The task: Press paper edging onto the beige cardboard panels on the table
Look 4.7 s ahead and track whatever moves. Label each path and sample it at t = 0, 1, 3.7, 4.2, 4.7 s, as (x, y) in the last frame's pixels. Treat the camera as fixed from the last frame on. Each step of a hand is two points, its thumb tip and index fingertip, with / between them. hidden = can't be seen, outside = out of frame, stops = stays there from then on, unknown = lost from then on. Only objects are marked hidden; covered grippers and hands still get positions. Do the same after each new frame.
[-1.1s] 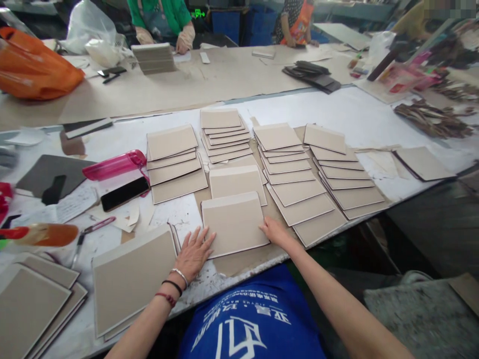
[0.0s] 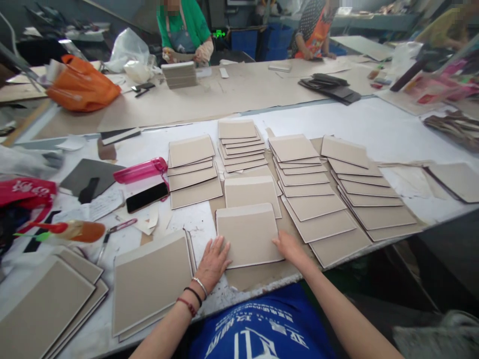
left hand: (226, 259)/(229, 245) (249, 246)/(248, 228) unknown

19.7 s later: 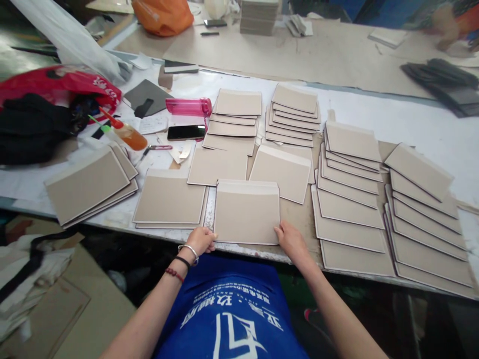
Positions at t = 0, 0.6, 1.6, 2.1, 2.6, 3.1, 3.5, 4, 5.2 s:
left hand: (216, 235)/(214, 239) (216, 234)/(214, 240) (217, 234)/(214, 241) (216, 234)/(214, 241) (215, 234)/(212, 241) (212, 235)/(230, 222) (232, 223)/(234, 223) (248, 226)/(249, 207) (243, 216)/(243, 200)
right hand: (278, 229)/(278, 233) (277, 229)/(278, 232) (277, 229)/(278, 232) (278, 229)/(278, 233) (278, 230)/(278, 231) (278, 229)/(277, 230) (278, 229)/(277, 231) (278, 230)/(279, 230) (249, 216)/(251, 199)

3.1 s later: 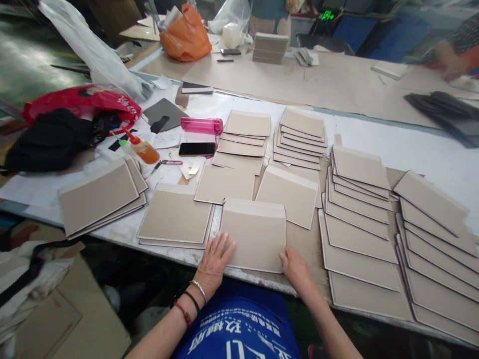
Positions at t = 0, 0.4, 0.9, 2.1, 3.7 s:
left hand: (215, 258)/(234, 244) (236, 246)/(238, 246) (252, 249)/(254, 230) (247, 238)/(248, 221) (215, 240)/(213, 228)
right hand: (283, 255)/(282, 255) (283, 256)/(282, 256) (284, 256)/(284, 256) (254, 239)/(256, 221) (283, 236)/(282, 233)

